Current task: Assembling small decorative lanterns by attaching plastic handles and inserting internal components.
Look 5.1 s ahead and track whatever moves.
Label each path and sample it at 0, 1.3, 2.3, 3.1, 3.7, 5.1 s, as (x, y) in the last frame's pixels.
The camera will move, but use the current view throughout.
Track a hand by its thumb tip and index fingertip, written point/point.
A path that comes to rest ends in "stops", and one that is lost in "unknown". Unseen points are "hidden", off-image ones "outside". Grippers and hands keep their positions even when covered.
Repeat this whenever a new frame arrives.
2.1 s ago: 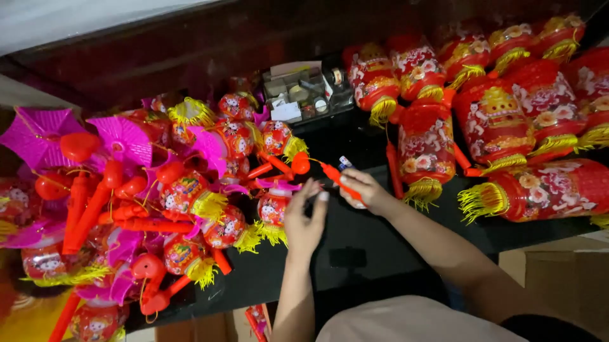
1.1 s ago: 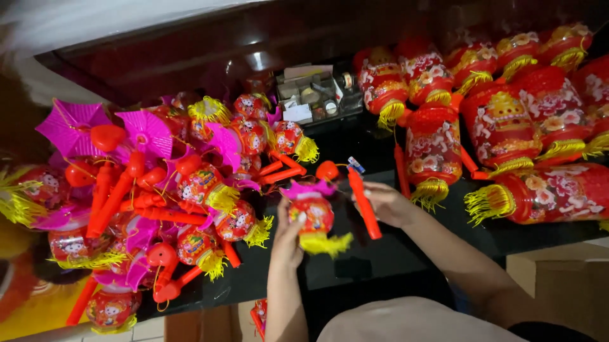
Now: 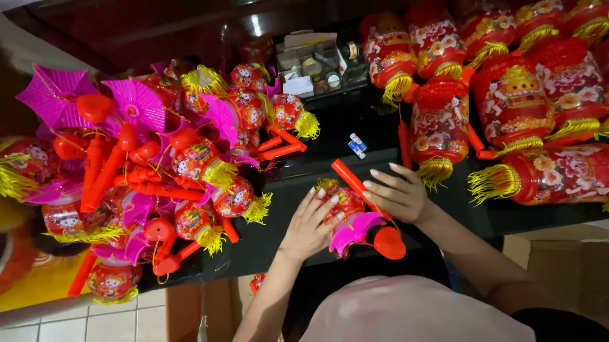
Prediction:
small round red lantern with pink canopy: (344, 209) (233, 299) (243, 300) stops
red plastic lantern handle: (356, 184) (233, 276) hidden hidden hidden hidden
small round red lantern with pink canopy: (245, 110) hidden hidden (227, 114) (311, 71) (328, 167)
red plastic lantern handle: hidden hidden hidden hidden (305, 159) (367, 174)
left hand: (335, 229)/(346, 214) (225, 307)/(217, 300) (295, 167)/(278, 153) (293, 152)/(271, 134) (295, 159)/(269, 139) (310, 159)/(336, 152)
right hand: (370, 200)/(364, 197) (238, 288)/(232, 276) (246, 134)/(224, 102) (232, 88)/(221, 100) (330, 57)/(339, 55) (360, 141)/(345, 140)

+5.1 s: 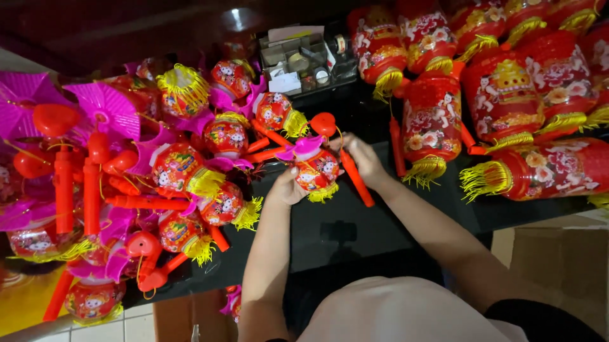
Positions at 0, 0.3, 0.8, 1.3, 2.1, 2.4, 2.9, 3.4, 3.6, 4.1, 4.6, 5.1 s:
small round red lantern with pink canopy: (316, 170) (310, 173) (288, 193) (307, 189) (305, 182) stops
red plastic lantern handle: (356, 178) (352, 187) (358, 176) (353, 177) (346, 175) (347, 176) (346, 176) (345, 175) (344, 179) (346, 170) (347, 172) (343, 183)
left hand: (297, 163)/(323, 155) (287, 166)/(313, 165) (268, 194)/(310, 176) (291, 185)/(313, 167) (288, 175)/(306, 165) (287, 175)/(306, 165) (287, 175)/(306, 165) (289, 172)/(305, 162) (289, 173)/(307, 160) (303, 182)/(314, 168) (301, 183)/(313, 166) (296, 180)/(311, 161)
right hand: (347, 143)/(333, 142) (338, 159)/(332, 159) (350, 167)/(337, 148) (344, 165)/(337, 153) (339, 167)/(330, 154) (340, 171)/(330, 155) (339, 167)/(328, 157) (341, 164)/(333, 178) (339, 168)/(334, 177) (346, 158)/(334, 170) (345, 157)/(338, 178) (338, 171)/(327, 174)

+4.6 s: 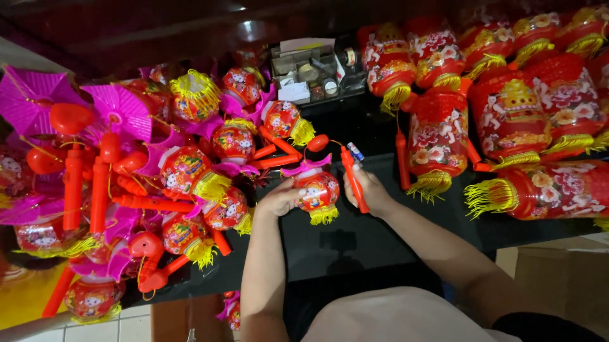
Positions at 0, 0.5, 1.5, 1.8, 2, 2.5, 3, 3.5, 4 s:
small round red lantern with pink canopy: (316, 189) (315, 190) (330, 223) (331, 224) (311, 222) (294, 211) (290, 214) (277, 209) (277, 209)
red plastic lantern handle: (354, 181) (350, 192) (353, 193) (350, 195) (350, 190) (354, 185) (351, 189) (350, 191) (354, 184)
left hand: (308, 189)/(320, 173) (303, 186)/(318, 168) (329, 231)/(331, 221) (324, 246)/(322, 206) (331, 235)/(309, 197) (283, 202)/(275, 202) (278, 218)/(263, 227) (346, 203)/(319, 190) (342, 170)/(345, 156)
right hand: (353, 165)/(344, 187) (345, 180)/(334, 182) (357, 218)/(345, 204) (362, 217)/(342, 191) (354, 202)/(349, 167) (353, 177)/(338, 183) (350, 179)/(335, 186) (349, 182)/(340, 183) (353, 175)/(342, 178)

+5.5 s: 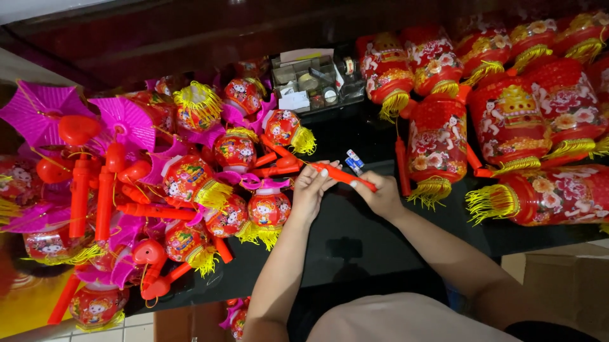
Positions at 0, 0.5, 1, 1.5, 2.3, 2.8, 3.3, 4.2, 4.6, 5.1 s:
red plastic lantern handle: (344, 177) (344, 175) (344, 174) (344, 175) (344, 175) (328, 175) (330, 182) (333, 188) stops
left hand: (325, 171)/(327, 162) (322, 169)/(324, 160) (321, 167)/(323, 161) (322, 167)/(324, 160) (313, 164)/(315, 168) (319, 167)/(312, 169) (326, 168)/(318, 169) (335, 173)/(325, 171) (343, 182)/(330, 175) (339, 177)/(326, 173)
right hand: (352, 184)/(355, 184) (357, 180)/(361, 186) (354, 181)/(357, 180) (352, 182)/(353, 175) (354, 182)/(350, 176) (342, 183)/(344, 161) (338, 158)/(344, 150) (358, 150)/(358, 139) (360, 150)/(362, 143) (355, 162)/(347, 147)

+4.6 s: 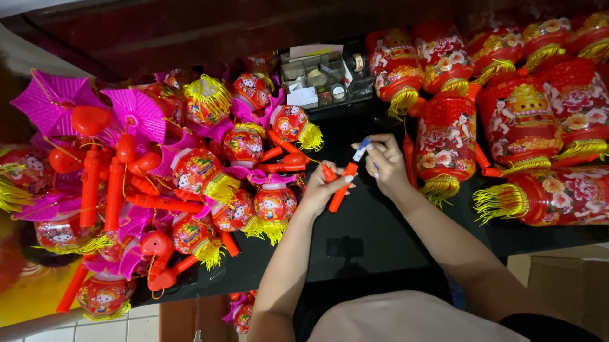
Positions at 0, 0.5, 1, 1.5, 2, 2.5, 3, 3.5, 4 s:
red plastic lantern handle: (343, 187) (342, 184) (345, 187) (345, 187) (343, 185) (342, 165) (350, 169) stops
left hand: (351, 178)/(338, 171) (347, 173)/(334, 169) (351, 177)/(338, 170) (353, 181)/(339, 172) (349, 176)/(333, 169) (321, 159)/(316, 162) (326, 157)/(327, 158) (333, 161)/(332, 150) (333, 164)/(332, 147)
right hand: (369, 147)/(370, 140) (363, 159)/(355, 143) (361, 152)/(363, 139) (363, 150)/(364, 139) (350, 165)/(342, 154) (345, 178)/(341, 154) (350, 174)/(346, 165) (350, 176)/(344, 167) (355, 171)/(347, 166)

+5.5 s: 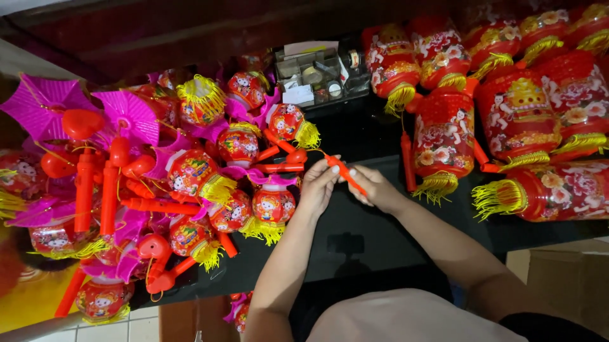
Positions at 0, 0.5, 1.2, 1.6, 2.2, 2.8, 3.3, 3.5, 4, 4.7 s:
small round red lantern with pink canopy: (273, 204) (273, 204) (273, 204) (273, 204) (306, 194) (332, 197) (330, 188) stops
red plastic lantern handle: (346, 176) (347, 175) (357, 178) (359, 172) (364, 171) (368, 183) (367, 177) (364, 177) stops
left hand: (338, 168)/(338, 157) (343, 171)/(341, 158) (352, 172)/(340, 150) (359, 210)/(347, 185) (323, 189)/(291, 173) (318, 193)/(327, 170) (315, 186)/(314, 157) stops
right hand: (349, 169)/(348, 185) (352, 167)/(354, 192) (356, 166)/(358, 186) (357, 159)/(359, 182) (361, 160)/(351, 169) (366, 163)/(354, 182) (371, 155)/(349, 170) (367, 156)/(344, 171) (363, 162)/(344, 175) (363, 161)/(343, 172)

